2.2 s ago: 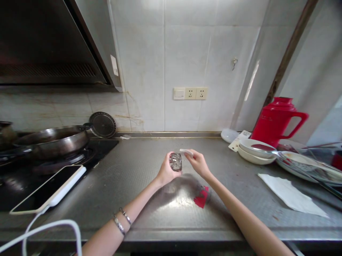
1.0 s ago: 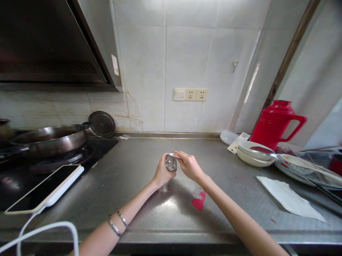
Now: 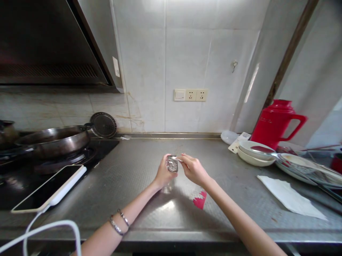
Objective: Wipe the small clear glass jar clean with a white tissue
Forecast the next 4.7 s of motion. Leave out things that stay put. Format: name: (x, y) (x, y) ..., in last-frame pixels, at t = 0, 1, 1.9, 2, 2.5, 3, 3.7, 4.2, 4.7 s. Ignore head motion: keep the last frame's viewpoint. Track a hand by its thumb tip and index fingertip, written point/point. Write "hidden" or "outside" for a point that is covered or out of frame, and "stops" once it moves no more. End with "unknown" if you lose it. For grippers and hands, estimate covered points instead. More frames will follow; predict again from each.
small clear glass jar: (173, 164) (172, 165) (170, 163) (170, 162) (170, 161) (172, 164) (170, 160) (170, 163) (167, 159)
small folded white tissue: (178, 159) (171, 159) (173, 161) (173, 161) (180, 154) (173, 159) (179, 154) (170, 159) (169, 158)
left hand: (178, 174)/(171, 156) (178, 174)/(172, 156) (178, 171)/(171, 155) (179, 171)/(171, 156) (177, 169)/(170, 154) (179, 173)/(172, 155) (176, 169)/(169, 153) (177, 171)/(172, 155) (175, 167)/(169, 153)
right hand: (183, 161)/(174, 159) (177, 163)/(167, 163) (184, 166)/(171, 160) (184, 167)/(171, 161) (186, 158)/(177, 152) (183, 166)/(170, 159) (189, 160)/(177, 153) (180, 165)/(166, 157) (180, 164)/(167, 157)

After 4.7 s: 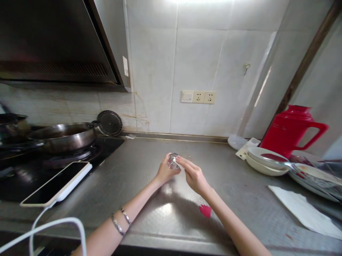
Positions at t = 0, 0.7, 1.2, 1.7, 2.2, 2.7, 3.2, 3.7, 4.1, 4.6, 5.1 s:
small clear glass jar: (173, 161) (175, 161) (175, 162) (178, 160) (175, 161) (173, 163) (175, 163) (175, 161) (175, 162) (182, 160) (178, 163)
small folded white tissue: (176, 161) (181, 159) (185, 158) (182, 158) (185, 156) (173, 159) (174, 166) (180, 153) (178, 156) (185, 154) (184, 156)
left hand: (181, 170)/(175, 156) (183, 167)/(175, 160) (183, 165)/(176, 160) (186, 166)/(178, 158) (184, 166)/(176, 158) (181, 170)/(175, 160) (183, 172)/(175, 160) (182, 165)/(175, 160) (181, 163)/(177, 162) (184, 180)/(174, 152) (185, 174)/(177, 156)
right hand: (188, 168)/(175, 160) (186, 162)/(177, 156) (189, 161)/(181, 157) (187, 162)/(178, 156) (190, 159)/(181, 157) (180, 165)/(171, 162) (185, 170)/(171, 170) (183, 154)/(177, 152) (175, 174)/(176, 154) (179, 167)/(181, 153) (179, 163)/(177, 155)

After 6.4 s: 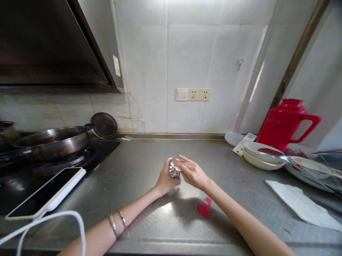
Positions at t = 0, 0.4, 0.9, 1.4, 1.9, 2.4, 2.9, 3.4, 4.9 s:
small clear glass jar: (174, 171) (175, 169) (175, 168) (175, 166) (173, 163) (171, 163) (173, 169) (173, 167) (170, 163)
small folded white tissue: (176, 167) (178, 158) (178, 156) (178, 158) (181, 156) (177, 163) (173, 164) (177, 165) (172, 166)
left hand: (180, 180)/(173, 159) (180, 178)/(174, 158) (181, 178)/(175, 158) (183, 176)/(176, 157) (183, 172)/(176, 159) (181, 170)/(173, 159) (181, 176)/(176, 161) (181, 177)/(173, 160) (179, 170)/(177, 167)
right hand: (183, 169)/(172, 167) (179, 157)/(173, 158) (183, 156)/(178, 158) (183, 160)/(173, 156) (184, 159)/(177, 155) (182, 164)/(173, 159) (179, 165)/(169, 160) (180, 165)/(173, 165) (179, 169)/(169, 166)

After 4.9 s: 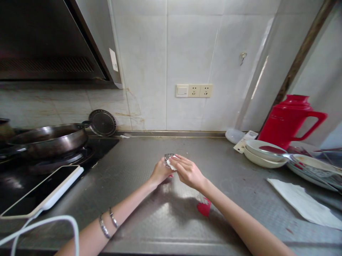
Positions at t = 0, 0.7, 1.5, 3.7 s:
small clear glass jar: (169, 161) (171, 161) (175, 157) (177, 162)
small folded white tissue: (170, 164) (170, 167) (182, 150) (186, 157)
left hand: (178, 168)/(176, 165) (177, 172)/(173, 164) (187, 168)/(178, 152) (173, 150)/(184, 157)
right hand: (178, 167)/(167, 164) (178, 170)/(168, 169) (182, 151)/(180, 158) (190, 158)/(181, 154)

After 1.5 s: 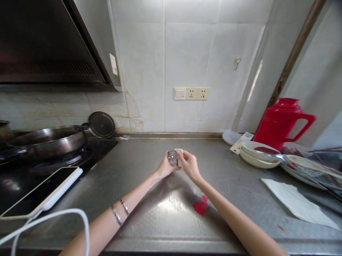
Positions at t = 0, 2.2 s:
small folded white tissue: (179, 151) (182, 158)
left hand: (184, 168)/(176, 153) (171, 152)/(181, 158)
right hand: (179, 152)/(178, 159) (187, 159)/(178, 155)

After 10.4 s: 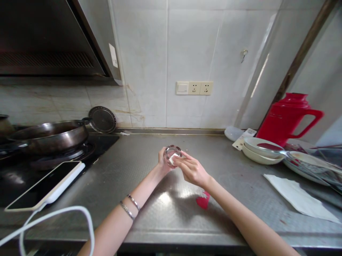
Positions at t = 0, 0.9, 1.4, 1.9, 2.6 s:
small clear glass jar: hidden (175, 153) (178, 153) (185, 159) (185, 159)
small folded white tissue: (173, 159) (188, 149) (188, 152) hidden hidden
right hand: (184, 165)/(172, 164) (191, 147)/(188, 147) (188, 148)/(186, 151) unknown

